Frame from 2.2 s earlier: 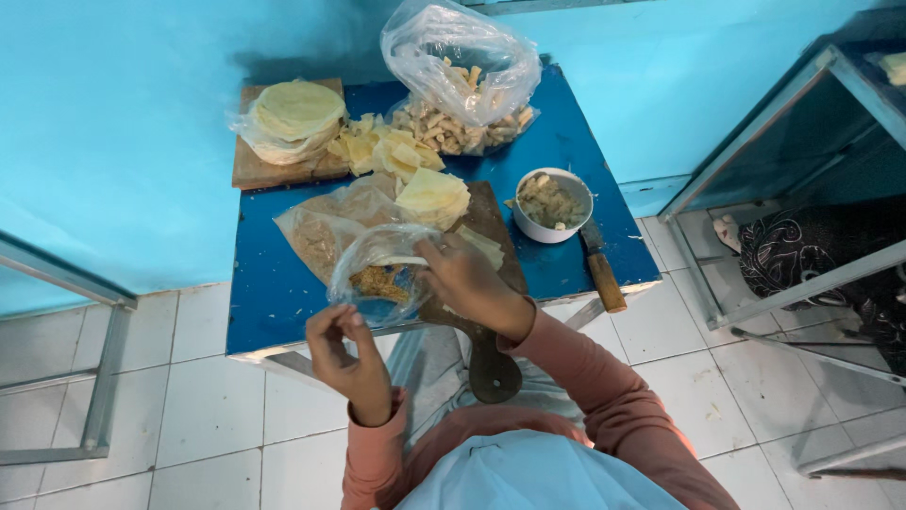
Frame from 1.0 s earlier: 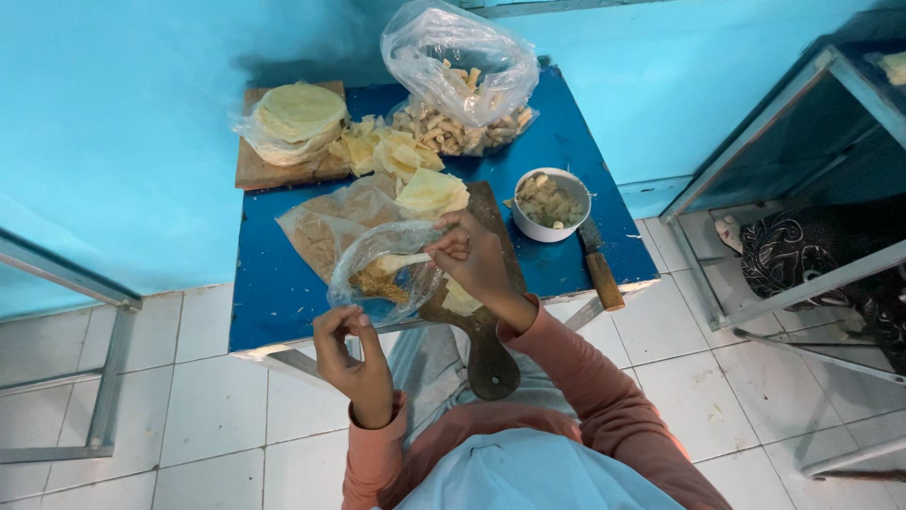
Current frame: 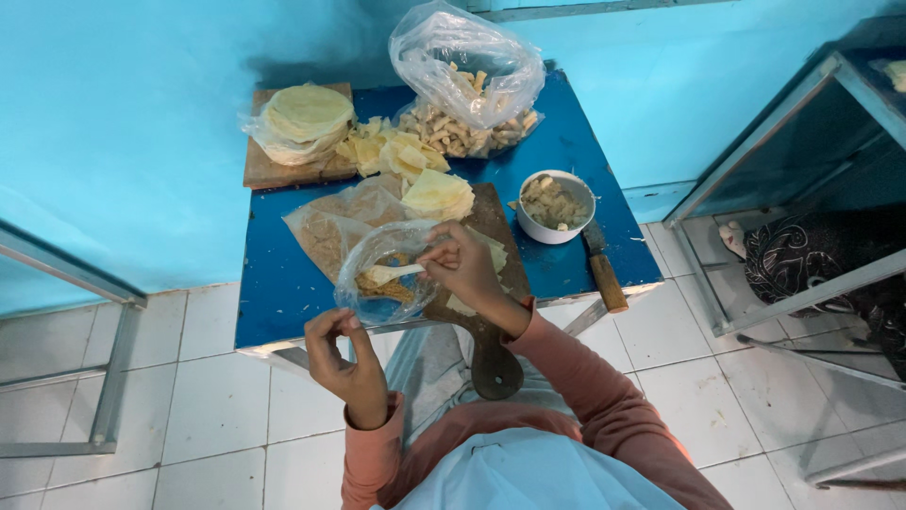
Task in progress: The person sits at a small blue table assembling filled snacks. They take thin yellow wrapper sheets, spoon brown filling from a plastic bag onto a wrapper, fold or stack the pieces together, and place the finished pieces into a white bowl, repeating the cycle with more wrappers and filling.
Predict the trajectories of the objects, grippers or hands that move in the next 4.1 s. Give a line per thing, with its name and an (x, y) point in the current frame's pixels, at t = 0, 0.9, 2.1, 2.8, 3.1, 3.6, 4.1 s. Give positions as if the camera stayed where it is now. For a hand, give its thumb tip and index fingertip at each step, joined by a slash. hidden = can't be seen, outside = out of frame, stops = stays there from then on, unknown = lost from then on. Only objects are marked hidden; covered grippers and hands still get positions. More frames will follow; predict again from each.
white plastic spoon: (395, 272) (422, 267) (491, 284) (497, 282) (492, 281) (497, 268) (404, 275)
left hand: (353, 317)/(346, 313) (383, 310)/(380, 307) (451, 298)/(442, 286) (454, 296)/(450, 291) (449, 297)/(452, 289) (456, 304)/(457, 294) (460, 303)/(460, 296)
right hand: (426, 264)/(430, 239) (460, 258)/(469, 235) (531, 283)/(543, 267) (536, 280)/(550, 262) (535, 281)/(548, 263) (535, 271)/(555, 249) (496, 288)/(504, 258)

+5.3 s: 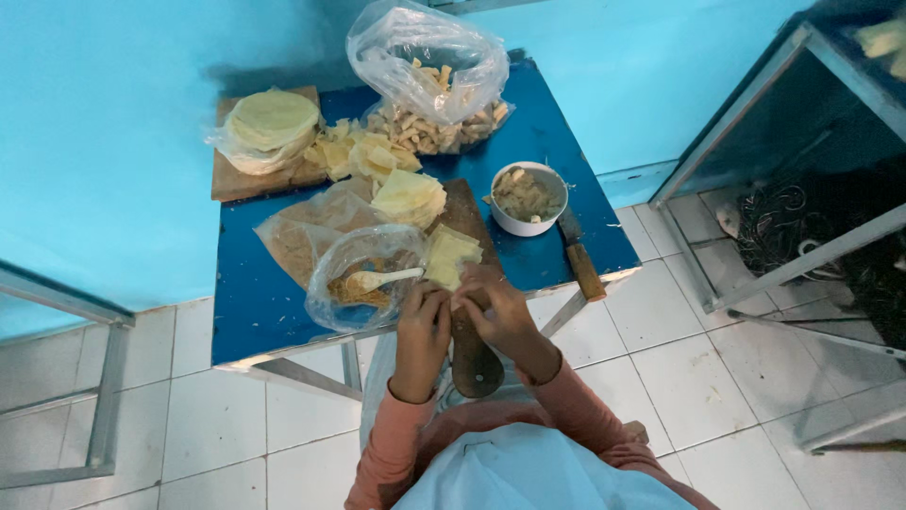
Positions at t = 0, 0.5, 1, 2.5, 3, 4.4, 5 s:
thin yellow wrapper sheet: (452, 293) (452, 295) (450, 285) (448, 285) (441, 269) (437, 268) (443, 280)
left hand: (447, 304)/(448, 295) (453, 313)/(448, 295) (437, 293)/(439, 281) (439, 293)/(440, 286) (438, 285)/(438, 280) (433, 284)/(421, 255) (452, 285)/(430, 265)
right hand: (463, 301)/(465, 276) (463, 294)/(455, 261) (462, 287)/(448, 259) (460, 287)/(445, 249) (464, 282)/(436, 246) (446, 259)/(444, 233) (462, 288)/(462, 239)

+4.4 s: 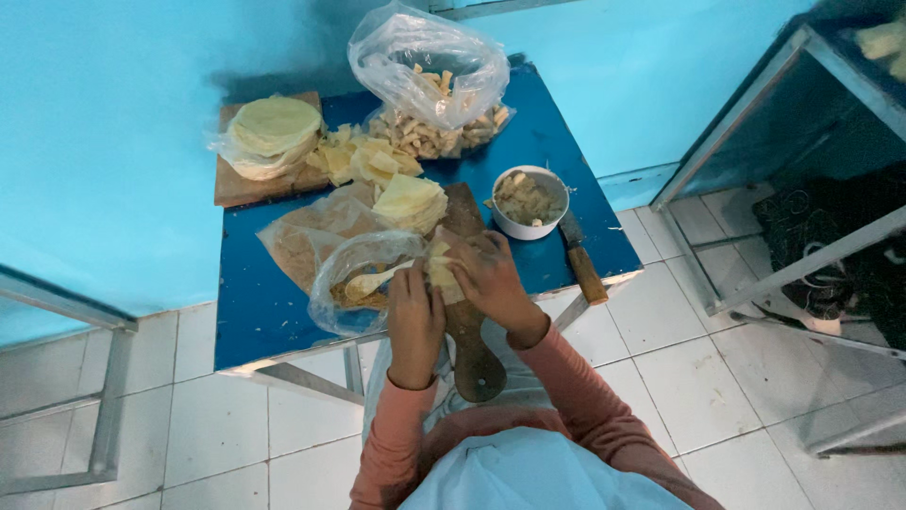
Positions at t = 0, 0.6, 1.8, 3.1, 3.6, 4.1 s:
white plastic spoon: (379, 278) (379, 278) (384, 279) (403, 288) (400, 281) (492, 268)
thin yellow wrapper sheet: hidden hidden hidden (465, 245) (461, 258) (456, 272)
left hand: (435, 288)/(423, 259) (454, 289)/(432, 269) (469, 327)/(458, 328) (479, 355)/(468, 343) (477, 353)/(463, 341) (449, 295)/(432, 281)
right hand: (448, 263)/(445, 237) (464, 292)/(464, 243) (412, 276)/(399, 255) (427, 275)/(426, 252) (428, 263)/(427, 243) (535, 255)/(543, 242)

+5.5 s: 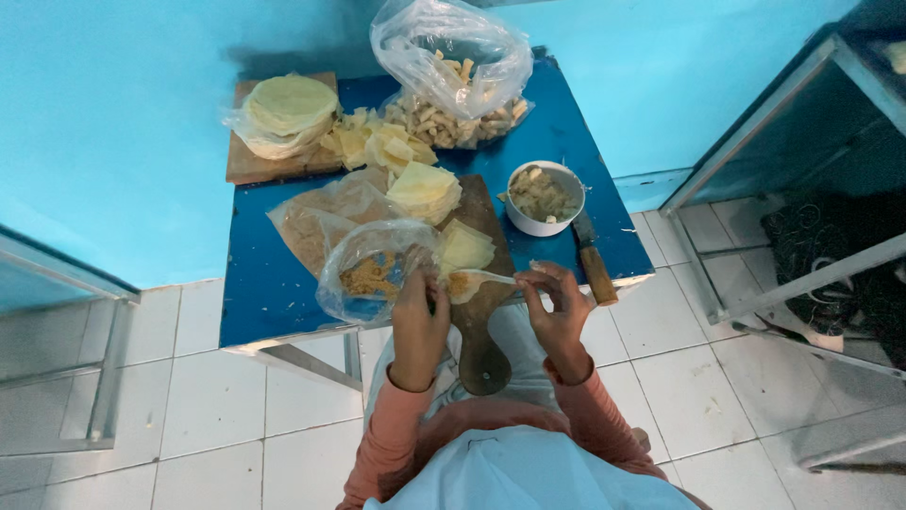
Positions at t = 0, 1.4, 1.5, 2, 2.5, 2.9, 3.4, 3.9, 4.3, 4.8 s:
white plastic spoon: (486, 278) (388, 264) stops
thin yellow wrapper sheet: (462, 283) (453, 280) (452, 281) (449, 278) (450, 273) (448, 268) (445, 263) (440, 261) (442, 259) (453, 263)
left hand: (438, 288)/(434, 278) (451, 293)/(446, 272) (450, 294)/(445, 271) (451, 302)/(449, 288) (445, 288)/(447, 282) (446, 288)/(446, 280) (439, 283)/(439, 273) (438, 275)/(434, 266) (435, 273)/(435, 259) (450, 277)/(444, 262)
right hand: (522, 282)/(536, 264) (462, 287)/(471, 267) (461, 292)/(464, 266) (466, 295)/(455, 265) (462, 284)/(453, 253) (462, 287)/(452, 252) (459, 276)/(443, 245) (451, 272)/(439, 243) (457, 270)/(441, 241) (470, 261)/(479, 218)

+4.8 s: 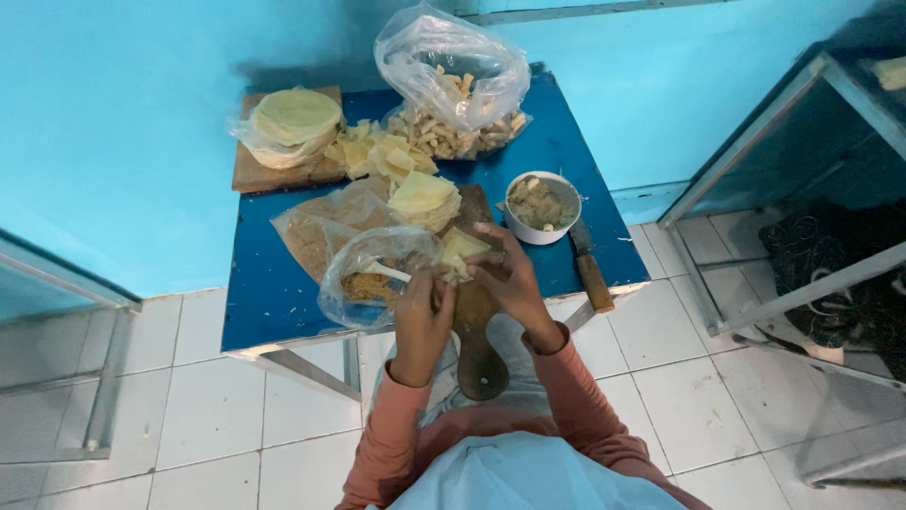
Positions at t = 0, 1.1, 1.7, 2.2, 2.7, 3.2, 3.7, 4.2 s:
white plastic spoon: (385, 271) (385, 271) (385, 263) (381, 258) (380, 257) (379, 267) (474, 252) (490, 262)
left hand: (450, 286)/(444, 271) (470, 309)/(458, 301) (475, 316)/(465, 294) (474, 315)/(463, 292) (472, 313)/(460, 291) (471, 314)/(456, 289) (450, 282)/(434, 269) (453, 266)/(440, 256)
right hand: (470, 271)/(479, 228) (430, 240)/(423, 212) (404, 275)/(394, 256) (407, 257)/(388, 241) (392, 254)/(381, 232) (390, 256)/(387, 236) (495, 249)/(504, 229) (516, 259)/(525, 243)

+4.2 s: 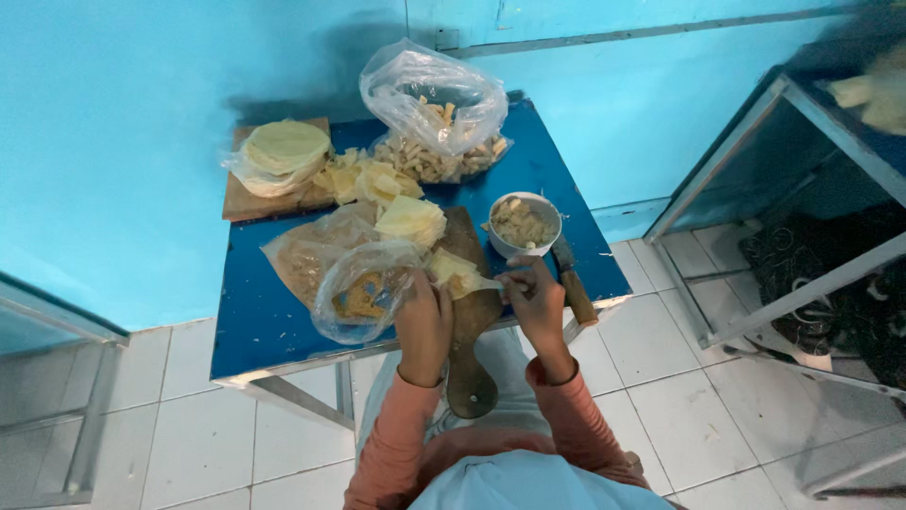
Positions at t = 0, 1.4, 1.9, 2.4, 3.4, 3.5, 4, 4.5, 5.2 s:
white plastic spoon: (478, 282) (479, 292) (385, 280) stops
thin yellow wrapper sheet: (453, 276) (451, 305) (451, 303) (448, 305) (439, 301) (440, 298) (438, 301) (435, 294) (437, 292)
left hand: (443, 287)/(429, 278) (429, 311)/(429, 305) (438, 321)/(438, 313) (440, 320)/(437, 307) (441, 331)/(436, 313) (437, 320)/(437, 310) (435, 313)/(433, 302) (432, 312)/(432, 306) (431, 306)/(430, 302)
right hand: (505, 278)/(513, 262) (503, 300)/(513, 286) (470, 281)/(468, 257) (464, 307)/(472, 282) (451, 320)/(452, 298) (453, 316)/(451, 289) (449, 313)/(446, 282) (445, 316)/(439, 286) (450, 307)/(440, 273)

